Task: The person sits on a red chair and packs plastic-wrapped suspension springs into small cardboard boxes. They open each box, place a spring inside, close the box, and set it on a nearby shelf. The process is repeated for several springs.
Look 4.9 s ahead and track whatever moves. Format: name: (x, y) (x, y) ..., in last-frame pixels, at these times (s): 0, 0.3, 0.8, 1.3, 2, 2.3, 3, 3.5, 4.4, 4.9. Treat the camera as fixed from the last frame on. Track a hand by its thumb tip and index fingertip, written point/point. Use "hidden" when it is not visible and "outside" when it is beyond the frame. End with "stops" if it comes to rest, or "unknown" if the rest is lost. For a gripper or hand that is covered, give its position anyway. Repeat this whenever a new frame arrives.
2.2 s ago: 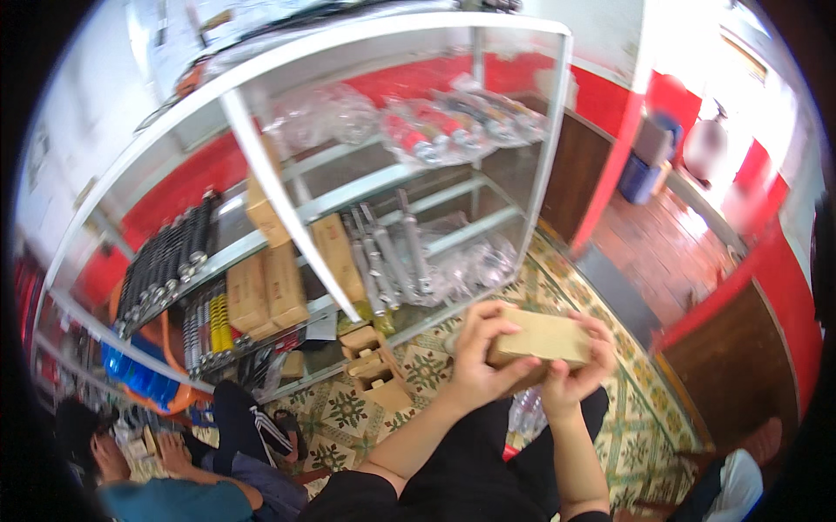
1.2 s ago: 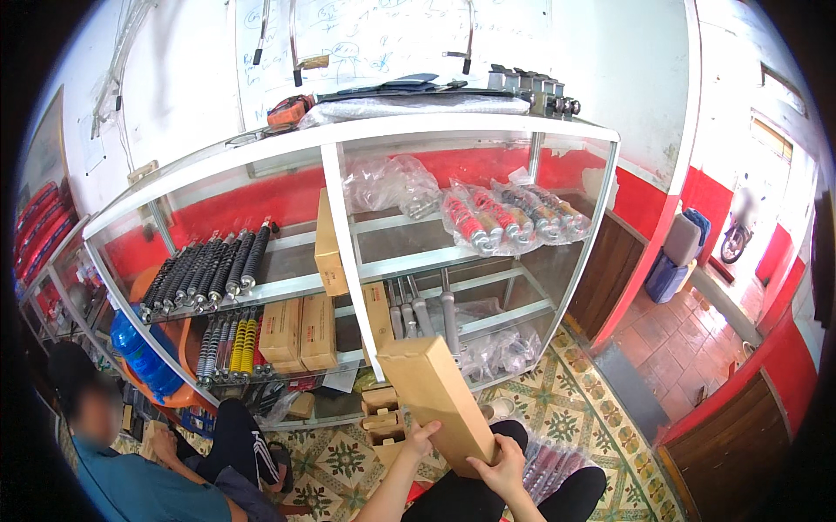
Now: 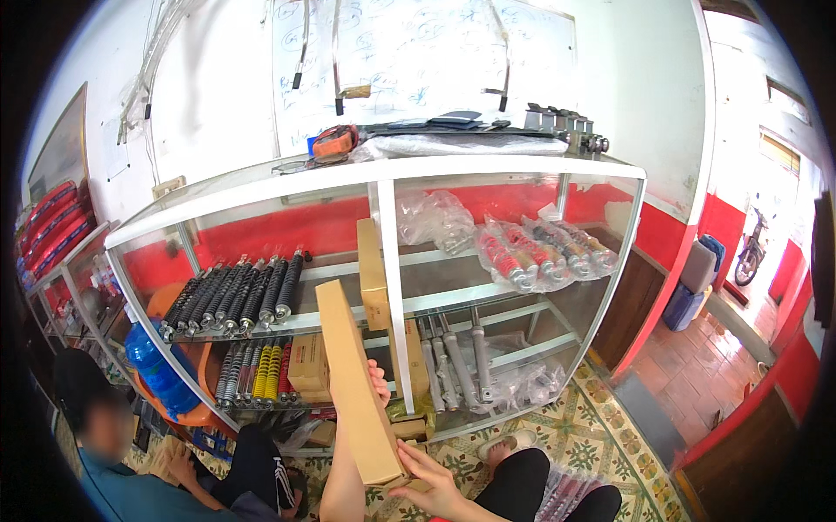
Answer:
long brown cardboard box: (355, 385) (367, 361) (343, 293) (349, 277) (349, 279) (351, 280) (370, 281) stops
long brown cardboard box: (418, 480) (418, 480) (418, 480) (418, 480) (418, 480) (418, 480) (416, 479) (428, 463) (596, 466) (588, 475)
left hand: (345, 364)/(370, 365) (347, 340)/(379, 346) (365, 342)/(330, 306) (369, 313)/(341, 278) (374, 331)/(342, 287) (374, 323)/(345, 296) (399, 486)/(402, 473) (401, 452)/(403, 448) (578, 472)/(587, 471) (591, 470)/(598, 462)
right hand: (392, 492)/(397, 450) (384, 464)/(397, 422) (356, 363)/(370, 335) (366, 441)/(368, 434) (430, 470)/(427, 460) (449, 476)/(448, 468) (475, 503)/(474, 494) (477, 505)/(475, 496) (581, 490)/(626, 480) (570, 496)/(592, 480)

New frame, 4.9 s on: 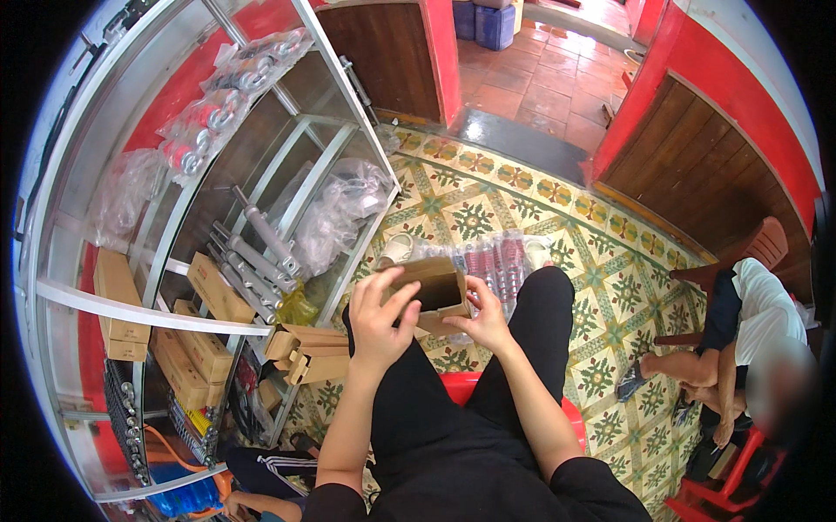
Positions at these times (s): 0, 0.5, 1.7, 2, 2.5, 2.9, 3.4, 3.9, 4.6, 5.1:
long brown cardboard box: (431, 298) (424, 291) (272, 305) (262, 320) (322, 365) (319, 365) (321, 353) (284, 261) (298, 267) (297, 281)
black spring in plastic wrap: (460, 287) (460, 287) (460, 287) (460, 287) (460, 287) (460, 288) (454, 274) (446, 213) (448, 422) (443, 411)
left hand: (417, 301)/(416, 287) (417, 326)/(372, 256) (275, 344)/(246, 312) (250, 361)/(237, 332) (229, 324)/(214, 312) (232, 310)/(215, 301) (241, 322)/(223, 310) (288, 298)/(263, 279) (313, 279)/(289, 249) (313, 289)/(289, 257)
right hand: (446, 319)/(459, 284) (442, 319)/(458, 275) (469, 270)/(470, 269) (455, 318)/(461, 320) (456, 341)/(472, 342) (452, 342)/(472, 340) (442, 321)/(445, 325) (443, 284)/(444, 281) (535, 427)/(523, 412) (526, 410)/(511, 393)

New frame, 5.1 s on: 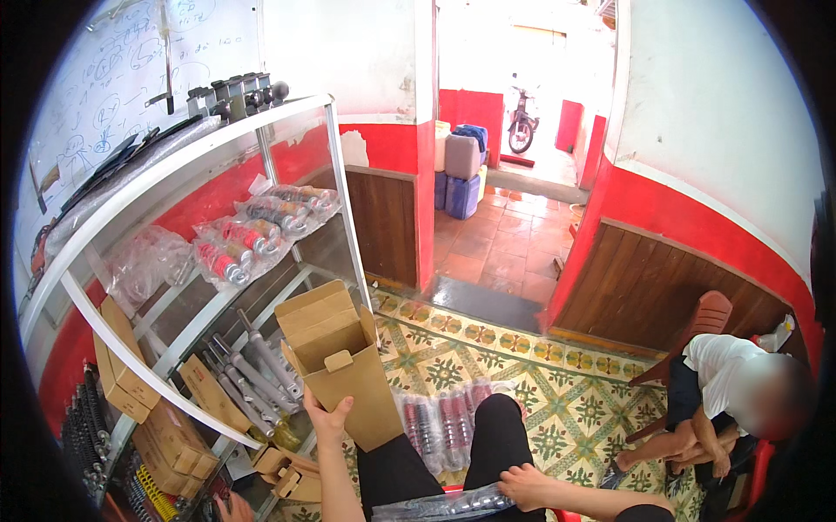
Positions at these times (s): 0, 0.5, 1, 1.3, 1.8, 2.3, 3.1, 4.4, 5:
long brown cardboard box: (347, 385) (349, 387) (361, 387) (355, 383) (362, 386) (366, 386) (375, 387) (391, 388) (395, 390)
black spring in plastic wrap: (447, 504) (472, 497) (460, 499) (538, 470) (547, 468) (557, 462) (550, 458) (603, 327) (490, 287)
left hand: (349, 397)/(324, 373) (352, 408)/(328, 385) (363, 411)/(335, 383) (357, 407)/(331, 379) (364, 409)/(337, 381) (365, 411)/(341, 382) (373, 415)/(348, 384) (390, 419)/(366, 380) (398, 421)/(374, 380)
right hand: (518, 499)/(502, 488) outside/(411, 499) (482, 512)/(461, 473) (528, 494)/(526, 461) (541, 481)/(548, 470) (547, 477)/(568, 414) (553, 451)/(578, 399) (767, 239)/(765, 237) (480, 203)/(474, 205)

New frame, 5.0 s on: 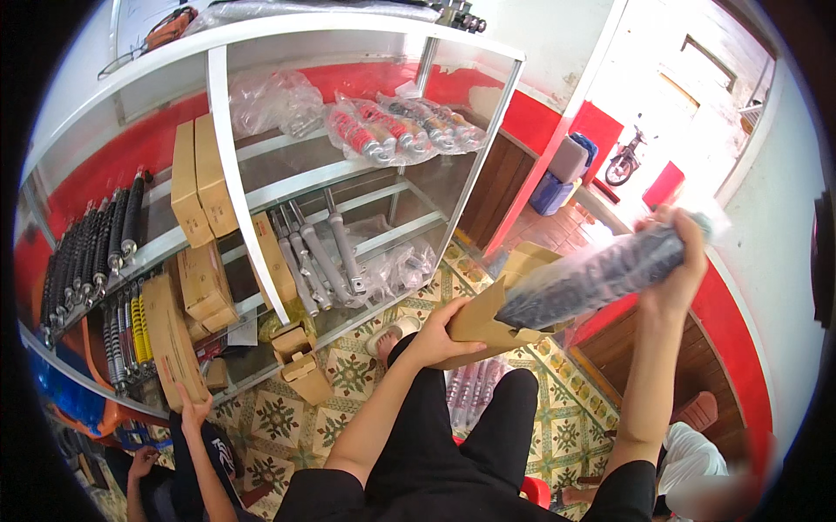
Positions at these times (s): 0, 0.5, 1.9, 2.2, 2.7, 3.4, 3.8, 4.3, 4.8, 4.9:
long brown cardboard box: (494, 320) (463, 316) (453, 290) (406, 296) (362, 310) (388, 354) (344, 386) (356, 379) (371, 362) (371, 355)
black spring in plastic wrap: (604, 274) (517, 259) (444, 286) (381, 292) (309, 282) hidden hidden hidden hidden hidden
black spring in plastic wrap: (437, 379) (437, 379) (437, 379) (437, 379) (437, 379) (437, 379) (437, 379) (434, 376) (438, 367) (449, 367)
left hand: (483, 347)/(477, 303) (470, 336)/(455, 292) (454, 338)/(427, 291) (422, 327)/(380, 292) (361, 330)/(336, 300) (368, 288)/(360, 282) (419, 322)/(414, 329) (418, 321)/(411, 325) (319, 306)/(325, 281) (318, 316)/(328, 289)
right hand: (681, 214)/(671, 213) (511, 229)/(509, 227) (459, 300)/(462, 301) (513, 284)/(516, 282) (490, 341)/(486, 340) (415, 422)/(422, 429) (407, 426)/(411, 430) (410, 413)/(408, 418) (414, 399)/(413, 406) (422, 396)/(419, 402)

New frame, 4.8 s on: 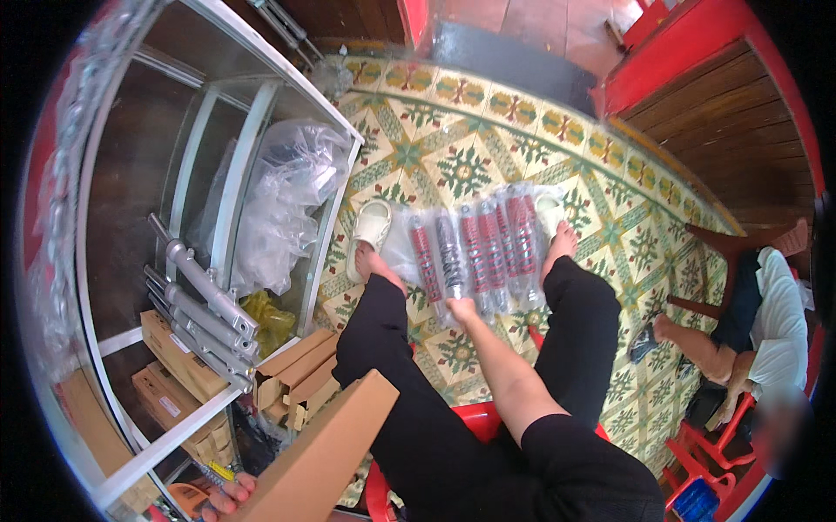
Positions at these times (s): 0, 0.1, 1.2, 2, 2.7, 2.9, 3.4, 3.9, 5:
long brown cardboard box: (320, 457) (313, 449) (255, 427) (287, 447) (279, 434) (284, 441) (281, 439) (276, 439) (303, 466)
black spring in plastic wrap: hidden hidden (197, 431) (247, 440) (234, 435) (234, 439) (230, 436) (230, 434) (262, 457)
black spring in plastic wrap: (451, 257) (465, 250) (476, 441) (472, 447) (613, 464) (618, 434) (635, 447) (644, 457) (622, 481)
left hand: (227, 508)/(206, 471) (236, 502)/(215, 467) (276, 459)/(229, 420) (318, 474)/(261, 436) (308, 461)/(250, 430) (310, 467)/(252, 430) (307, 465)/(252, 430) (305, 462)/(247, 430) (333, 490)/(258, 446)
right hand: (448, 303)/(452, 306) (453, 297)/(456, 300) (561, 444)/(555, 434) (461, 460)/(451, 443) (559, 503)/(578, 482) (570, 470)/(595, 448) (591, 491)/(619, 475) (605, 517)/(636, 481) outside/(658, 521)

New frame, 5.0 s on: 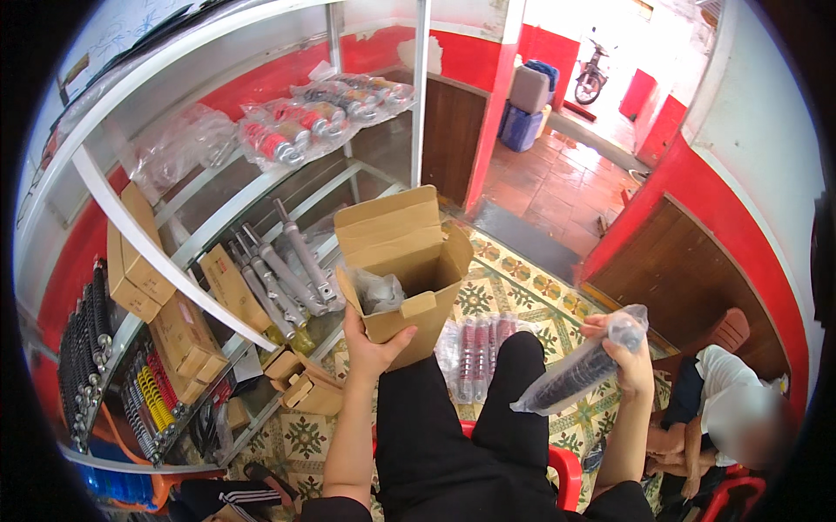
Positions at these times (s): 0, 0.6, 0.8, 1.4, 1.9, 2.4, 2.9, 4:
long brown cardboard box: (408, 300) (409, 298) (423, 293) (436, 301) (416, 302) (406, 309) (396, 300) (402, 310)
black spring in plastic wrap: (380, 291) (388, 277) (408, 275) (446, 294) (408, 280) (390, 280) (364, 279) hidden
black spring in plastic wrap: (581, 368) (632, 337) (653, 253) (540, 215) (444, 238) (419, 263) (406, 260) hidden
left hand: (411, 329)/(373, 292) (412, 320)/(378, 289) (424, 322)/(390, 287) (445, 335)/(411, 294) (423, 327)/(388, 288) (415, 324)/(376, 282) (399, 317)/(340, 276) (374, 305)/(346, 266)
right hand: (607, 343)/(604, 327) (742, 294)/(730, 312) (811, 216)/(806, 237) (644, 26)/(653, 75) (420, 195)/(424, 200) (404, 271)/(411, 263) (449, 248)/(424, 231) (427, 282)/(417, 273)

